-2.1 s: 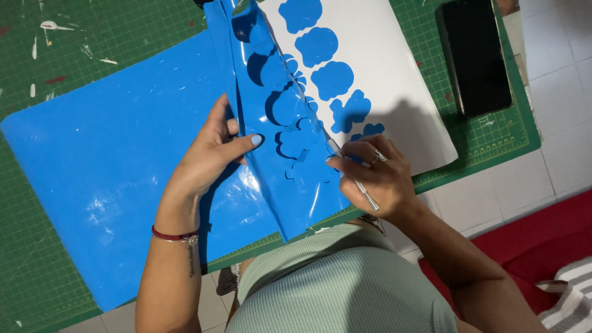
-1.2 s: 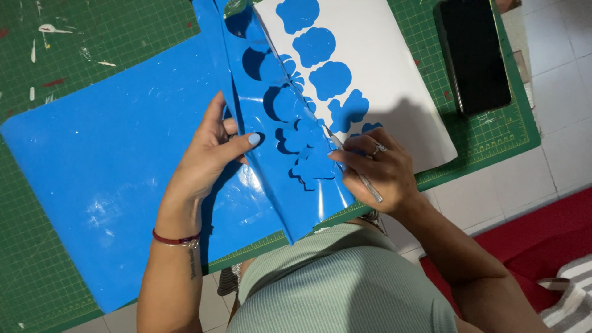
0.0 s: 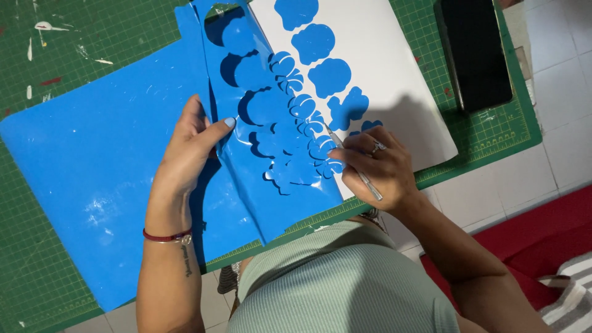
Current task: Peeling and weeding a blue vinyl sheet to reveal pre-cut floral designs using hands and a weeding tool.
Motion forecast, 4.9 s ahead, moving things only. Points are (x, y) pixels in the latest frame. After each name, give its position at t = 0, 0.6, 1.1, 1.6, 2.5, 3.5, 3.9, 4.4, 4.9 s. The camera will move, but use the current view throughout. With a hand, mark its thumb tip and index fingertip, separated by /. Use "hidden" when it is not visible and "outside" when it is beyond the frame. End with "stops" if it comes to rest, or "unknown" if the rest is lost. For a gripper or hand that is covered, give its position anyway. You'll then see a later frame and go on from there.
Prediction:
blue vinyl sheet: (250, 130) (244, 130) (244, 129) (240, 126) (229, 135) (219, 142) (217, 142) stops
silver craft knife: (354, 164) (354, 164) (341, 138) (322, 113) (321, 112) (321, 106) (323, 105) (322, 106) (330, 103)
left hand: (224, 122)/(219, 100) (228, 117)/(220, 91) (223, 124)/(218, 102) (217, 112)/(216, 92) (198, 112)/(199, 107) (192, 115)/(176, 120) (192, 118)/(190, 110) (189, 116)/(183, 115) (192, 119)/(192, 109)
right hand: (349, 161)/(333, 159) (350, 161)/(334, 159) (338, 134)/(321, 124) (313, 111)/(300, 93) (315, 109)/(302, 93) (316, 114)/(305, 93) (316, 112)/(305, 92) (313, 125)/(305, 90) (320, 116)/(312, 86)

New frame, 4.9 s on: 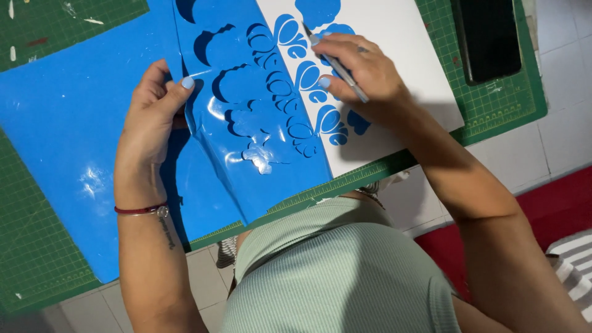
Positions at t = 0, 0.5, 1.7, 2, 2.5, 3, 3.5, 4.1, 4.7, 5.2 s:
blue vinyl sheet: (216, 111) (220, 106) (215, 108) (214, 109) (213, 110) (208, 113) (202, 116) (200, 117) (193, 117) (192, 118)
silver craft knife: (337, 67) (358, 131) (335, 132) (326, 139) (347, 88) (340, 91) stops
left hand: (192, 79)/(191, 70) (194, 78)/(193, 64) (192, 79)/(192, 64) (190, 78)/(192, 68) (188, 79)/(189, 66) (181, 83)/(180, 69) (177, 84)/(177, 72) (172, 85)/(167, 79) (164, 85)/(152, 86) (164, 86)/(160, 85)
right hand: (327, 80)/(317, 49) (346, 142)/(338, 137) (333, 140)/(321, 144) (332, 153)/(315, 151) (330, 115)/(323, 94) (323, 118)/(321, 93) (324, 119)/(322, 92) (332, 106)/(324, 91) (333, 108)/(321, 89) (334, 112)/(318, 90)

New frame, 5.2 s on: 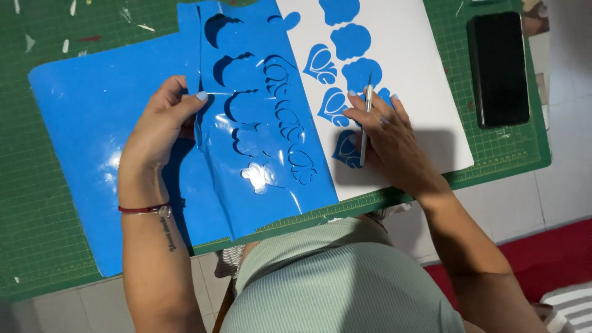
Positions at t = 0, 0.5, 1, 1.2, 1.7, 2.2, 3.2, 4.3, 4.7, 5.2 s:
silver craft knife: (366, 120) (331, 56) (305, 8) outside (328, 20) (327, 21) (328, 11) (309, 47) stops
left hand: (205, 96)/(201, 94) (208, 95)/(197, 97) (208, 94)/(205, 92) (208, 93)/(193, 94) (193, 77)/(184, 98) (192, 77)/(193, 80) (189, 83)/(192, 77) (193, 91)/(197, 75) (195, 88)/(198, 71) (197, 87)/(200, 72)
right hand: (356, 138)/(346, 116) (325, 61)/(304, 45) (308, 30)/(288, 16) (321, 21)/outside (325, 35)/(307, 11) (323, 35)/(306, 19) (320, 26)/(304, 5) (308, 46)/(290, 38) (299, 48)/(291, 45) (305, 50)/(299, 46)

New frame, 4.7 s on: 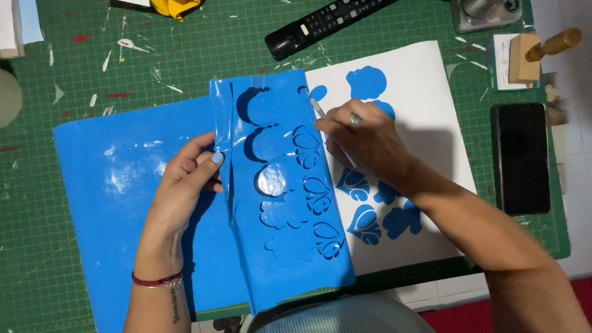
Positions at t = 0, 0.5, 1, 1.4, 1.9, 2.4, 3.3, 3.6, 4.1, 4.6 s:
blue vinyl sheet: (246, 194) (247, 195) (251, 193) (253, 192) (255, 194) (256, 195) (258, 195) (257, 195) (259, 195) (269, 197)
silver craft knife: (333, 130) (335, 129) (333, 128) (333, 124) (341, 137) (342, 135) (345, 122) (348, 120) (355, 107) (366, 109)
left hand: (216, 158)/(221, 136) (219, 157)/(222, 137) (222, 158)/(225, 135) (227, 156)/(229, 133) (229, 157)/(230, 134) (231, 158)/(231, 134) (234, 159)/(233, 134) (234, 159)/(235, 133) (232, 155)/(227, 126) (233, 167)/(230, 130)
right hand: (325, 129)/(318, 127) (330, 128)/(325, 125) (326, 131)/(321, 125) (326, 132)/(327, 125) (333, 138)/(333, 137) (336, 132)/(327, 136) (339, 117)/(326, 123) (343, 113)/(331, 118) (351, 108)/(337, 100) (358, 110)/(345, 96)

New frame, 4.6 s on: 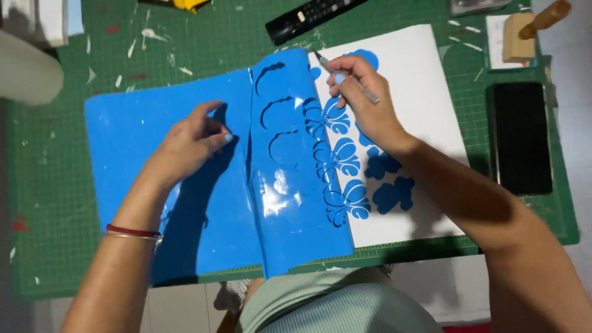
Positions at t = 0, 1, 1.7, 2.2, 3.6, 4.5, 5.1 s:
left hand: (226, 138)/(225, 105) (297, 64)/(311, 34) (300, 63)/(314, 37) (301, 61)/(315, 37) (300, 63)/(315, 42) (295, 64)/(305, 43) (283, 61)/(284, 44)
right hand: (339, 78)/(327, 67) (346, 72)/(334, 82) (343, 75)/(332, 86) (340, 77)/(332, 87) (336, 78)/(331, 87) (332, 78)/(326, 84) (335, 80)/(328, 83)

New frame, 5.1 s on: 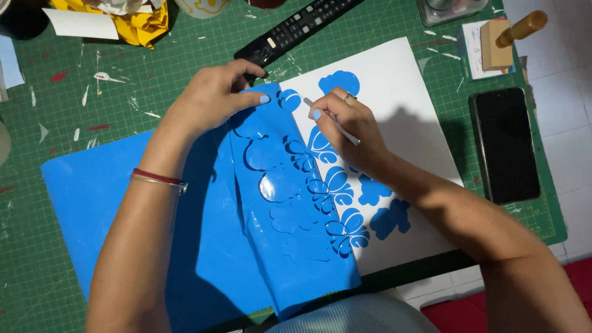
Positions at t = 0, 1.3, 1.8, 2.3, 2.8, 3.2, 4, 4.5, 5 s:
blue vinyl sheet: (253, 203) (254, 211) (255, 213) (245, 216) (238, 215) (232, 217) (228, 220) stops
silver craft knife: (331, 121) (332, 119) (334, 117) (334, 120) (333, 120) (333, 121) (331, 133) (332, 138) (330, 141)
left hand: (264, 98)/(263, 78) (199, 137)/(203, 115) (250, 225)/(238, 187) (227, 225)/(221, 190) (215, 227)/(214, 193) (208, 228)/(209, 193) (201, 230)/(200, 195) stops
right hand: (321, 116)/(314, 118) (323, 109)/(315, 117) (323, 111)/(314, 112) (321, 115)/(313, 114) (321, 115)/(314, 112) (319, 116)/(313, 115) (314, 126)/(310, 132) (319, 128)/(314, 143) (315, 133)/(308, 141)

